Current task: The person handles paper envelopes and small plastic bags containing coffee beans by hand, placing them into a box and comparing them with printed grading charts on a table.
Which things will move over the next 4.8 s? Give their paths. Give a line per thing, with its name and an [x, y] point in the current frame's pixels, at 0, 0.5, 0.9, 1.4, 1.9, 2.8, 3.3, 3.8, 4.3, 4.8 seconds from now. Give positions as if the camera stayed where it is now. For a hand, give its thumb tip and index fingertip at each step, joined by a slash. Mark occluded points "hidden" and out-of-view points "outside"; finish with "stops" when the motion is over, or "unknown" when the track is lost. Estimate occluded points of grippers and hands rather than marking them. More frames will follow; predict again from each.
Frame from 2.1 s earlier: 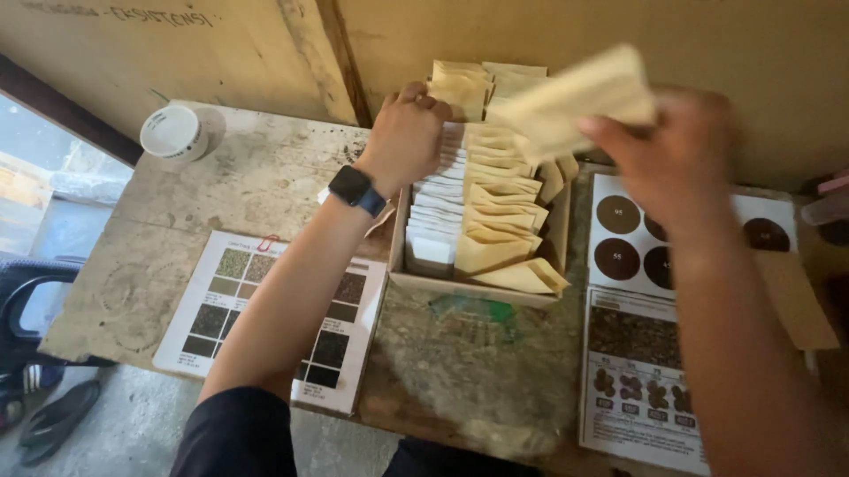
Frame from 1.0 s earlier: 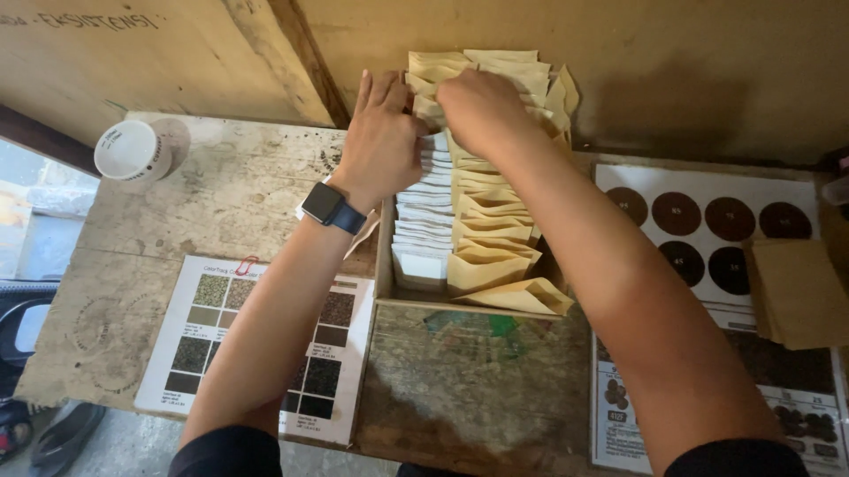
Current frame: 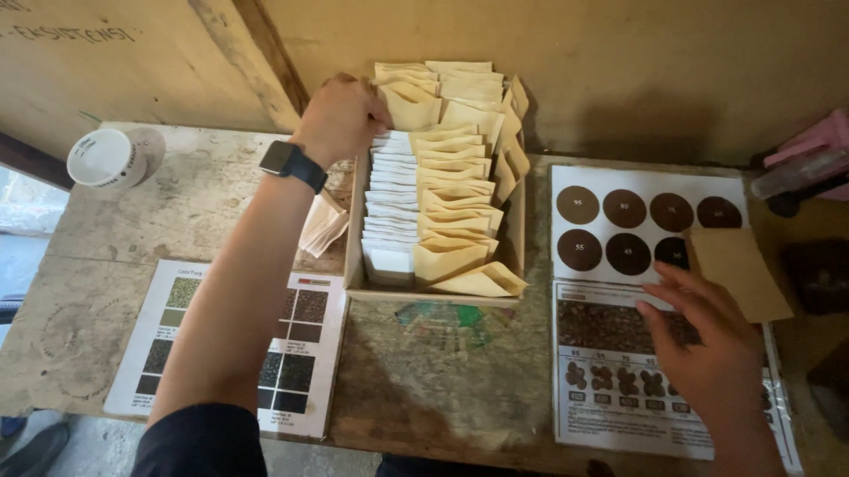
small white coffee sachet: hidden hidden hidden hidden [394, 140] [433, 95] [726, 412] [755, 410] [748, 403] [742, 399]
left hand: [379, 127]/[387, 130] [385, 123]/[389, 125] [377, 126]/[389, 126] [374, 145]/[381, 132] [375, 124]/[375, 133] [398, 56]/[404, 58] [743, 381]/[754, 389] [761, 335]/[750, 323] [743, 307]/[732, 300] [744, 307]/[742, 300]
right hand: [642, 310]/[645, 290] [685, 350]/[692, 336] [701, 357]/[703, 347] [700, 369]/[703, 358] [701, 379]/[702, 367] [710, 394]/[708, 380] [698, 410]/[705, 382] [751, 421]/[786, 403] [739, 409]/[772, 398] [734, 408]/[762, 398]

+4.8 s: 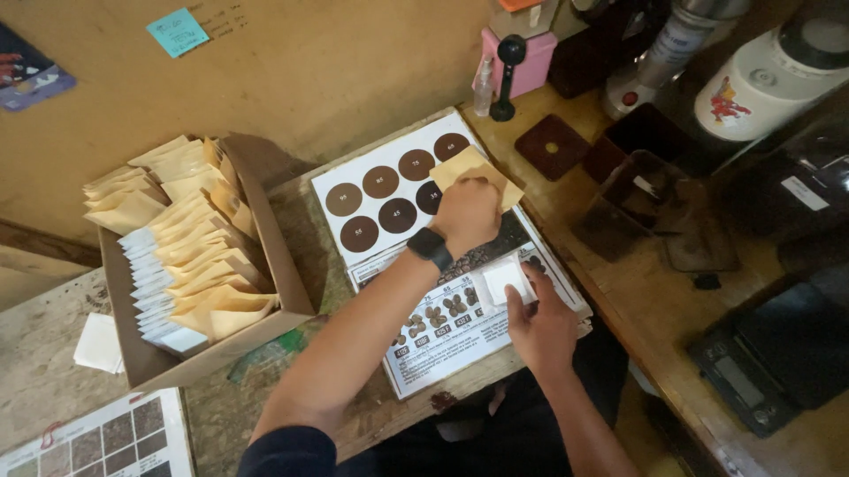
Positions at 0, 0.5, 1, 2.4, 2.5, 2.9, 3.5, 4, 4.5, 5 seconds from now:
tan paper envelope: [478, 178] [456, 188] [386, 240] [400, 261] [394, 263] [379, 267] [393, 279] [382, 300] [387, 304] [378, 311]
small white coffee sachet: [504, 282] [507, 284] [502, 284] [485, 288] stops
left hand: [492, 209]/[490, 204] [446, 212]/[445, 209] [371, 263]/[371, 252] [412, 297]/[403, 307] [408, 297]/[399, 307] [404, 299]/[396, 305] [366, 261]/[373, 250] [361, 266]/[386, 254] [372, 268]/[394, 258] [371, 270]/[394, 256]
right hand: [507, 291]/[522, 271] [511, 292]/[524, 271] [509, 293]/[524, 272] [409, 301]/[426, 283] [419, 293]/[429, 281] [419, 299]/[405, 289] [417, 297]/[410, 298] [381, 316]/[392, 333] [391, 320]/[394, 315] [397, 339]/[393, 346]

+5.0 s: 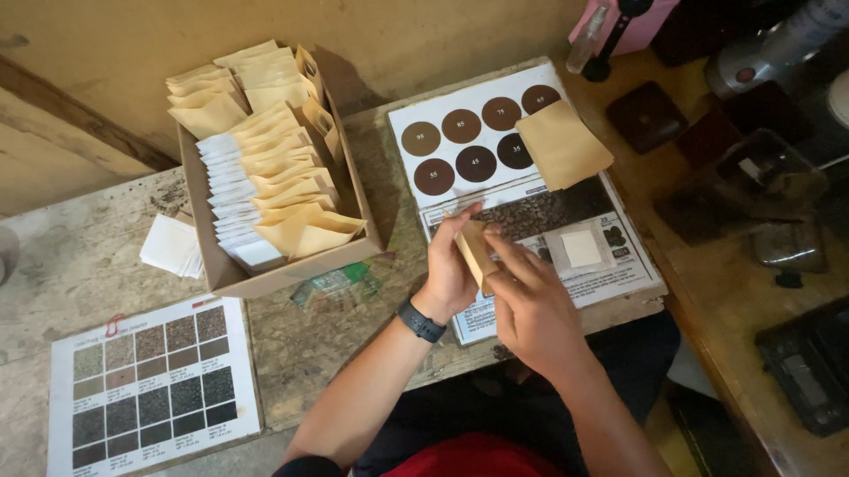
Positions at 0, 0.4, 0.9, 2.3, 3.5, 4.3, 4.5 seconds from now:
tan paper envelope: [475, 253] [480, 254] [481, 257] [472, 246] [458, 240] [483, 209] [493, 217]
small white coffee sachet: [580, 248] [580, 248] [580, 248] [580, 246] [485, 244] [551, 226] [568, 226]
left hand: [467, 211]/[485, 202] [473, 215]/[486, 205] [481, 221]/[485, 208] [449, 200]/[465, 214] [434, 203]/[461, 219] [481, 214]/[418, 201] [542, 265]/[433, 172]
right hand: [498, 283]/[489, 290] [501, 284]/[502, 283] [497, 284]/[497, 272] [555, 255]/[597, 238] [490, 255]/[479, 221] [532, 222]/[541, 208] [539, 224]/[556, 206]

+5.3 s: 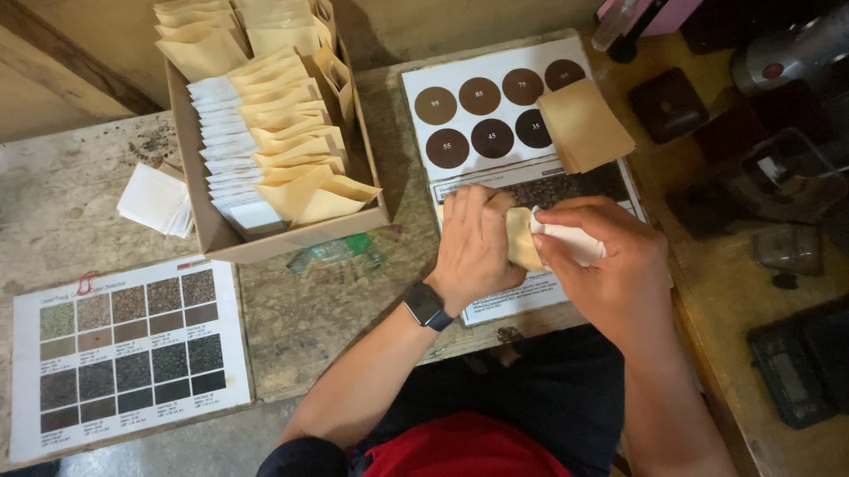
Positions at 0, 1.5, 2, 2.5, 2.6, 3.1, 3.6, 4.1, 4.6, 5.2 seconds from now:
tan paper envelope: [515, 236] [490, 235] [487, 234] [487, 236] [487, 236] [510, 222] [494, 197] [495, 197] [497, 189] [518, 186]
small white coffee sachet: [568, 238] [549, 239] [548, 232] [550, 235] [547, 233] [556, 217] [541, 217] [524, 216] [537, 223] [525, 225]
left hand: [504, 226]/[511, 202] [529, 235]/[512, 214] [523, 233]/[512, 207] [519, 229]/[512, 211] [518, 225]/[510, 211] [532, 241]/[510, 204] [525, 216]/[513, 227] [521, 219]/[519, 235] [508, 212]/[513, 227] [511, 213]/[515, 227]
right hand: [539, 233]/[537, 219] [529, 240]/[523, 233] [534, 232]/[529, 218] [530, 232]/[525, 227] [526, 228]/[522, 222] [532, 220]/[537, 206] [539, 215]/[533, 202] [527, 221]/[521, 217] [531, 217]/[540, 205] [532, 226]/[525, 220]

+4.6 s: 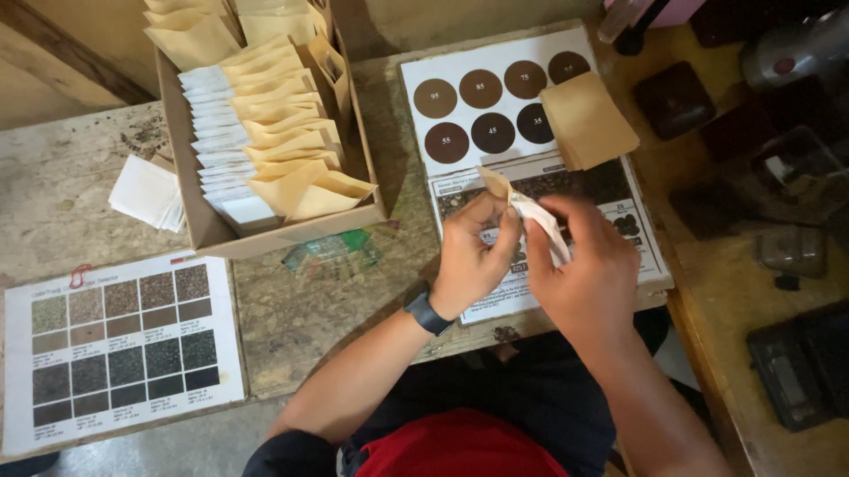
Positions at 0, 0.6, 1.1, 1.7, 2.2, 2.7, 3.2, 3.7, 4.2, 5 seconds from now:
tan paper envelope: [499, 187] [521, 184] [521, 186] [502, 191] [513, 184] [518, 191] [516, 196] [510, 194] [527, 206] [525, 264]
left hand: [509, 210]/[514, 226] [512, 211]/[516, 225] [517, 215]/[524, 226] [520, 218]/[523, 232] [541, 230]/[529, 232] [527, 226]/[522, 247] [535, 236]/[525, 255] [536, 233]/[525, 259] [550, 254]/[542, 269] [525, 286]/[529, 223]
right hand: [533, 217]/[543, 204] [533, 225]/[527, 220] [530, 223]/[530, 214] [529, 217]/[538, 219] [538, 212]/[543, 206] [549, 240]/[541, 224] [546, 232]/[552, 238] [540, 228]/[538, 230] [551, 249]/[545, 234] [576, 280]/[572, 291]

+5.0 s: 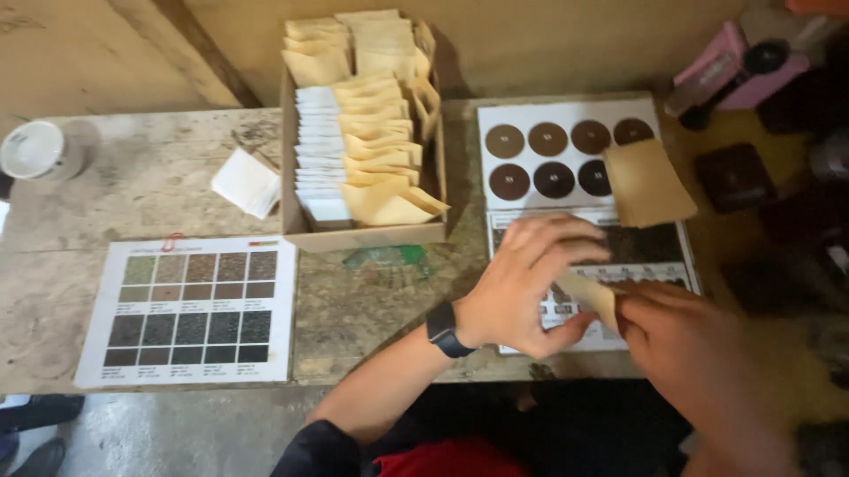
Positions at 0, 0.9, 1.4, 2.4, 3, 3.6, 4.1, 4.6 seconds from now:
tan paper envelope: [589, 297] [360, 42] [299, 51] [314, 55] [324, 44] stops
small white coffee sachet: hidden hidden hidden hidden [320, 95] [309, 77] [321, 81] [285, 28]
left hand: [590, 315]/[605, 257] [282, 114]/[298, 100] [313, 120]/[326, 93] [282, 88]/[307, 90] [284, 81]/[298, 82] [259, 56]/[280, 55] [300, 88]/[295, 71] [265, 9]/[258, 11]
right hand: [633, 322]/[627, 333] [395, 44]/[400, 23] [323, 44]/[315, 38] [348, 68]/[333, 49] [423, 112]/[419, 93] [488, 147]/[489, 131] [487, 166]/[481, 153] [492, 181]/[490, 163]

